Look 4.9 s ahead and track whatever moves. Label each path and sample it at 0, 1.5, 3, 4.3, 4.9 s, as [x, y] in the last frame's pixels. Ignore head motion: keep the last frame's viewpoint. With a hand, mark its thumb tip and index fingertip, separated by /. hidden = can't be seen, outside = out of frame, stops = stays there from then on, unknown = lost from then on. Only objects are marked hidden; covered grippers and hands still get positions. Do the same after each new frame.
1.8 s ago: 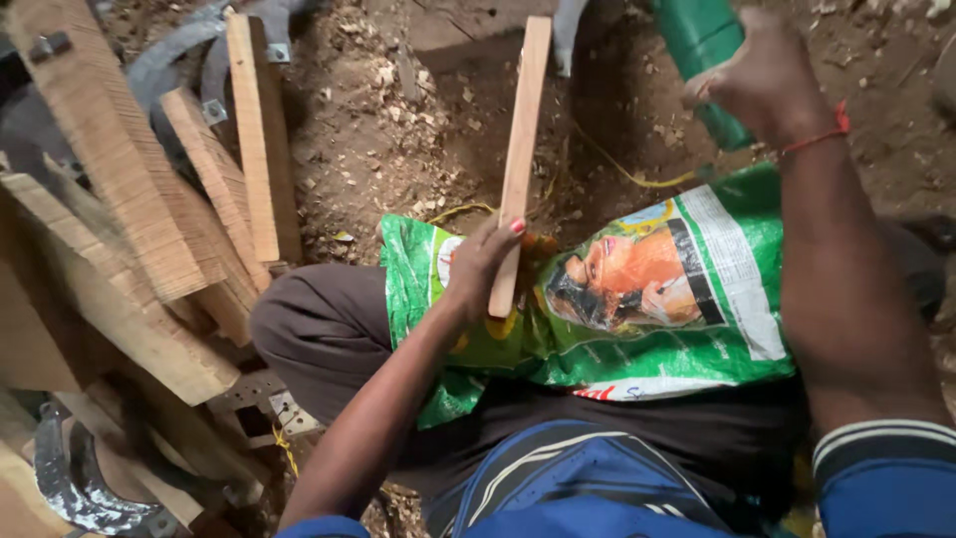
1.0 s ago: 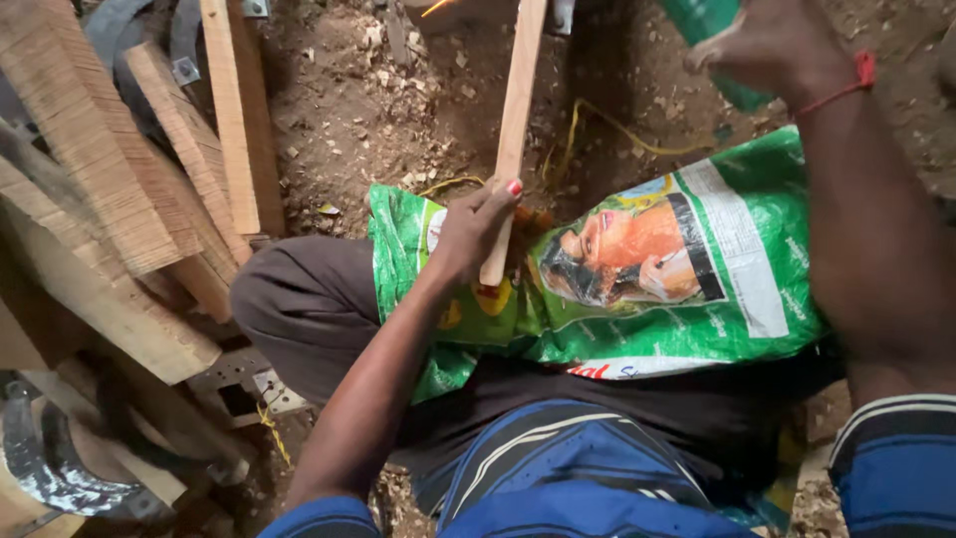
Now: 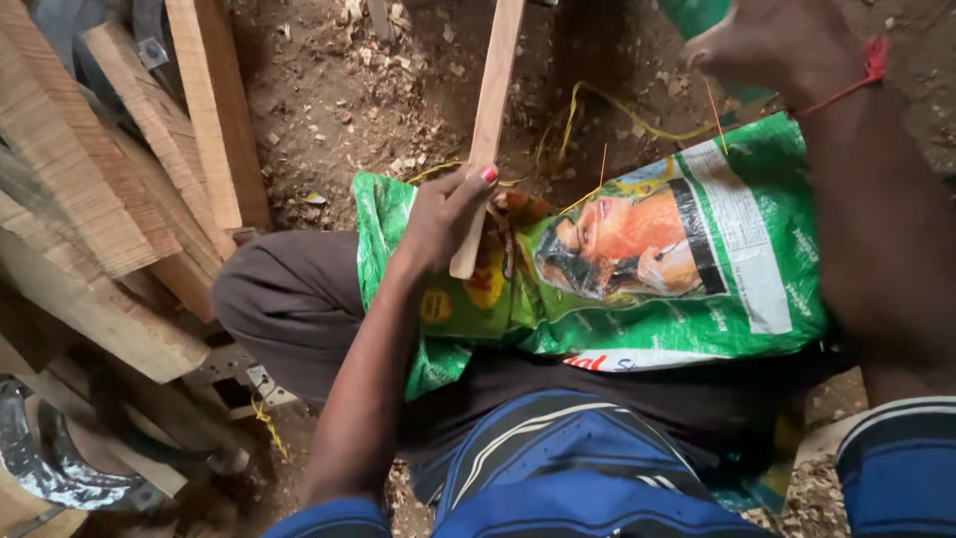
wooden-handled curved blade: [490, 114] [490, 115] [523, 163] [534, 201] [561, 205]
green angle grinder: [693, 12] [685, 24] outside outside outside
left hand: [486, 174]/[499, 187] [481, 176]/[489, 203] [536, 257]/[531, 263] [574, 288]/[565, 272] [608, 283]/[602, 251]
right hand: [701, 52]/[723, 38] [682, 75]/[706, 41] [704, 63]/outside [696, 35]/outside [721, 5]/outside

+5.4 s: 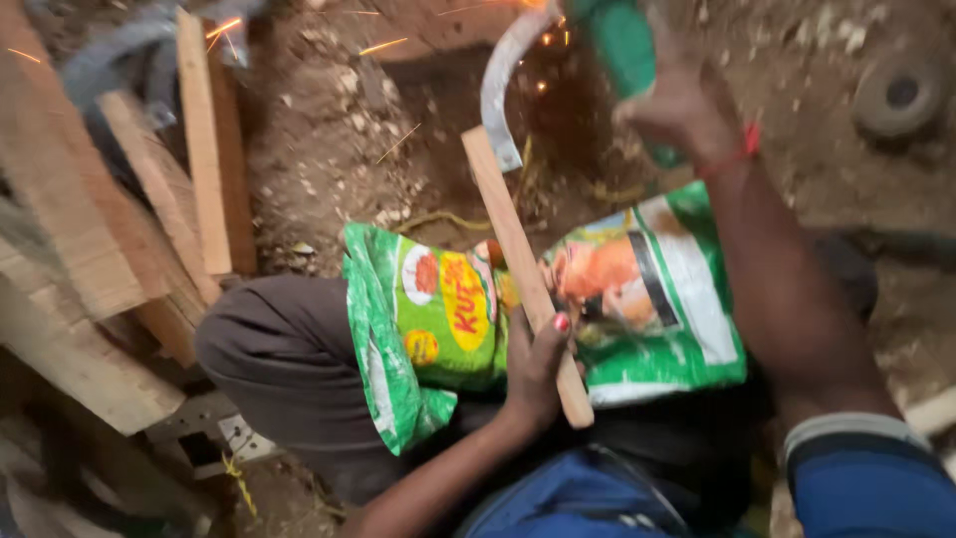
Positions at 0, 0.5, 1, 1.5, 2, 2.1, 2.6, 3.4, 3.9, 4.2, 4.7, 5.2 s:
wooden-handled curved blade: [514, 247] [519, 244] [521, 239] [531, 243] [512, 233] [503, 229] [469, 209] [457, 174] [453, 166] [456, 165] [462, 164] [467, 161]
green angle grinder: [626, 48] [643, 68] [646, 75] [624, 28] [619, 30] [591, 51] [588, 50] [591, 55] [589, 63] [595, 69] stops
left hand: [560, 320]/[555, 311] [566, 318]/[561, 293] [570, 315]/[567, 289] [572, 301]/[576, 259] [545, 297]/[542, 285] [541, 297]/[537, 285] [503, 297]/[494, 275] [479, 266]/[486, 255] [464, 259]/[479, 254] [468, 262]/[482, 257] [487, 266]/[491, 260] [490, 265]/[491, 251]
right hand: [629, 109]/[657, 19] [642, 103]/[662, 70] [640, 107]/[663, 74] [629, 104]/outside [630, 114]/[647, 7] [617, 125]/[620, 20] [610, 121]/[608, 26] [607, 130]/[594, 48] [612, 139]/[599, 52] [613, 140]/[599, 52] [616, 131]/[603, 37] [612, 126]/[605, 52]

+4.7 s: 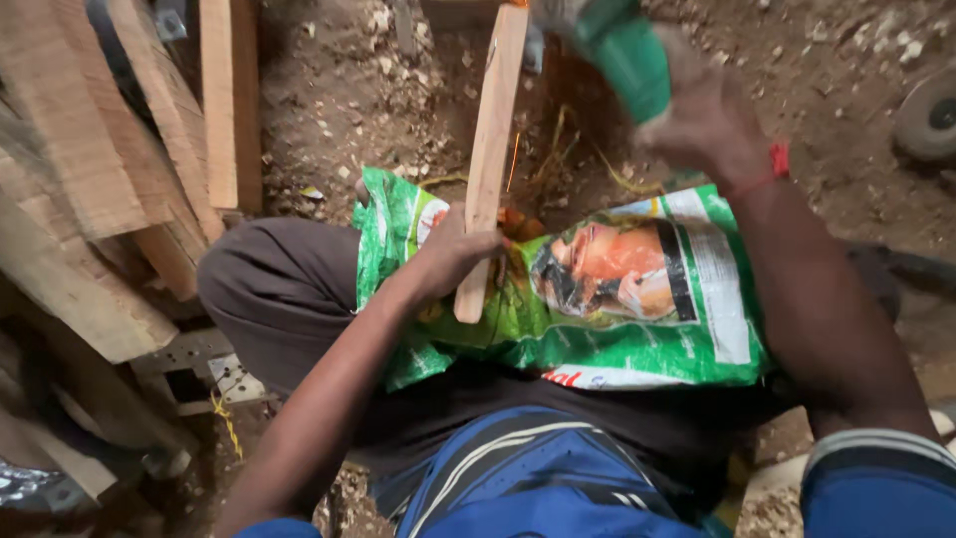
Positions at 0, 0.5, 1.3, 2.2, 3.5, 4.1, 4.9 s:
wooden-handled curved blade: [491, 138] [495, 135] [500, 134] [494, 139] [509, 171] [512, 164] [498, 171]
green angle grinder: [630, 60] [636, 60] [635, 38] [635, 46] [652, 47] [677, 24] [656, 18]
left hand: [502, 246]/[506, 239] [504, 245]/[505, 230] [513, 245]/[484, 218] [500, 240]/[507, 227] [529, 266]/[515, 245] [518, 140]/[487, 143] [524, 158]/[503, 154]
right hand: [651, 125]/[655, 25] [649, 120]/[655, 41] [651, 109]/[659, 18] [642, 111]/[655, 37] [651, 114]/[681, 18] [670, 88]/outside [660, 87]/outside

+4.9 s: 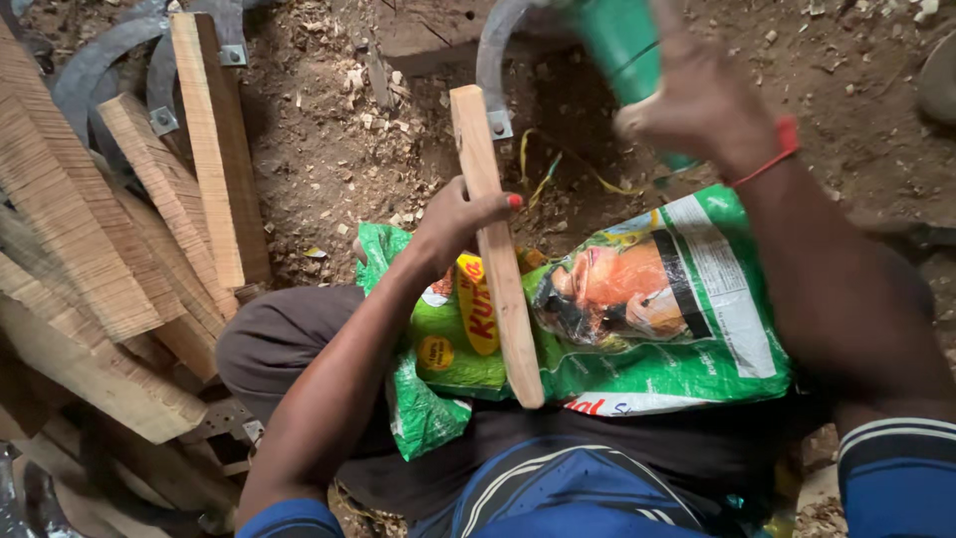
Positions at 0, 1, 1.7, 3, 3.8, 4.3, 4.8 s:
wooden-handled curved blade: [490, 217] [487, 229] [492, 214] [501, 242] [512, 247] [507, 233] [500, 232]
green angle grinder: [624, 45] [675, 50] [681, 78] [684, 98] [681, 30] [639, 51] [630, 62]
left hand: [512, 204]/[494, 197] [512, 221]/[488, 205] [520, 213]/[503, 210] [498, 195]/[516, 196] [509, 197]/[521, 203] [512, 187]/[524, 198] [505, 188]/[520, 192]
right hand: [640, 112]/outside [662, 90]/[686, 72] [670, 112]/[690, 88] [685, 108]/[701, 88] [673, 109]/[710, 14] [644, 113]/[660, 27] [628, 123]/[638, 32]

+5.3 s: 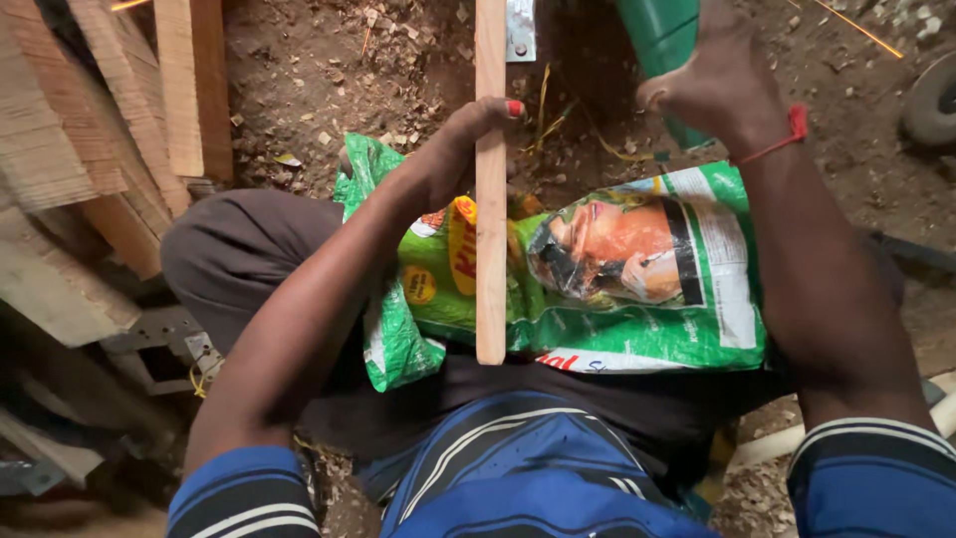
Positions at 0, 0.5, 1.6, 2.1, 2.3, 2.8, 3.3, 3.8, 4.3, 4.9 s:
green angle grinder: [659, 27] [635, 46] [651, 39] [656, 53] [642, 50] [676, 26] [684, 28] [722, 9] [668, 30] [641, 48]
right hand: [651, 90]/[667, 15] [646, 118]/[645, 37] [653, 88]/[675, 36] [645, 98]/[671, 58] [646, 104]/[669, 31] [659, 80]/[694, 32] [679, 73]/[717, 7] [691, 60]/[724, 18] [660, 86]/outside [644, 118]/[656, 35]

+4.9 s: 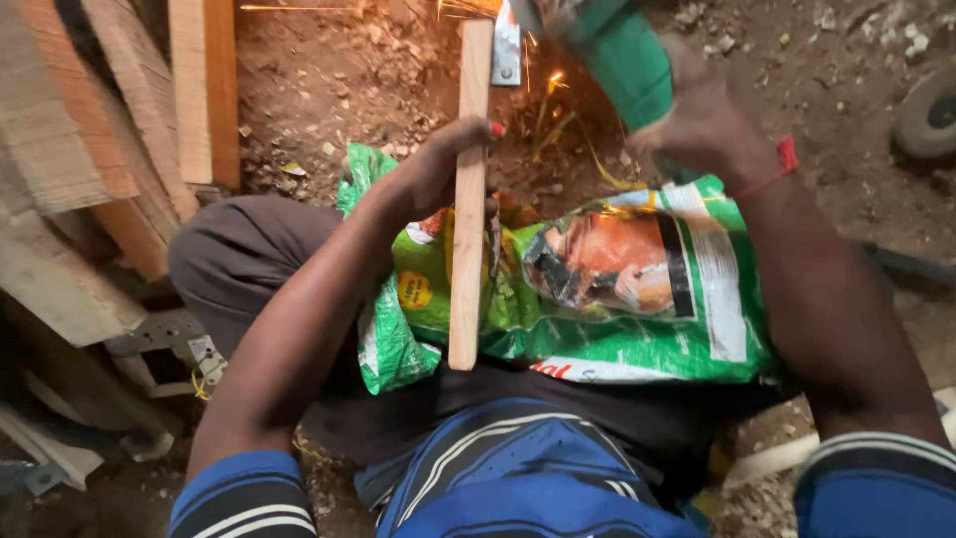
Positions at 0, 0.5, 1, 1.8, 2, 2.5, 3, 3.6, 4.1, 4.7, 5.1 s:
wooden-handled curved blade: [472, 167] [492, 180] [490, 185] [483, 180] [485, 179] [501, 190] [515, 193] [510, 188] [502, 178] [487, 176] [489, 178]
green angle grinder: [627, 64] outside [601, 41] outside outside [700, 32] [696, 45] [677, 59] [654, 66] [646, 85] [652, 92]
left hand: [490, 130]/[500, 134] [524, 147]/[510, 156] [526, 155]/[499, 164] [517, 157]/[494, 164] [517, 152]/[494, 159] [517, 129]/[522, 149] [528, 134]/[531, 156] [522, 133]/[527, 156] [513, 128]/[522, 151] [504, 128]/[516, 138] [504, 130]/[514, 145]
right hand: [631, 132]/[642, 51] [651, 83]/outside [630, 126]/[655, 20] [669, 90]/outside [682, 95]/[737, 1] [680, 84]/outside [691, 80]/[719, 61] [663, 95]/[695, 60] [645, 107]/[669, 58] [654, 131]/[658, 82] [644, 138]/[647, 123]

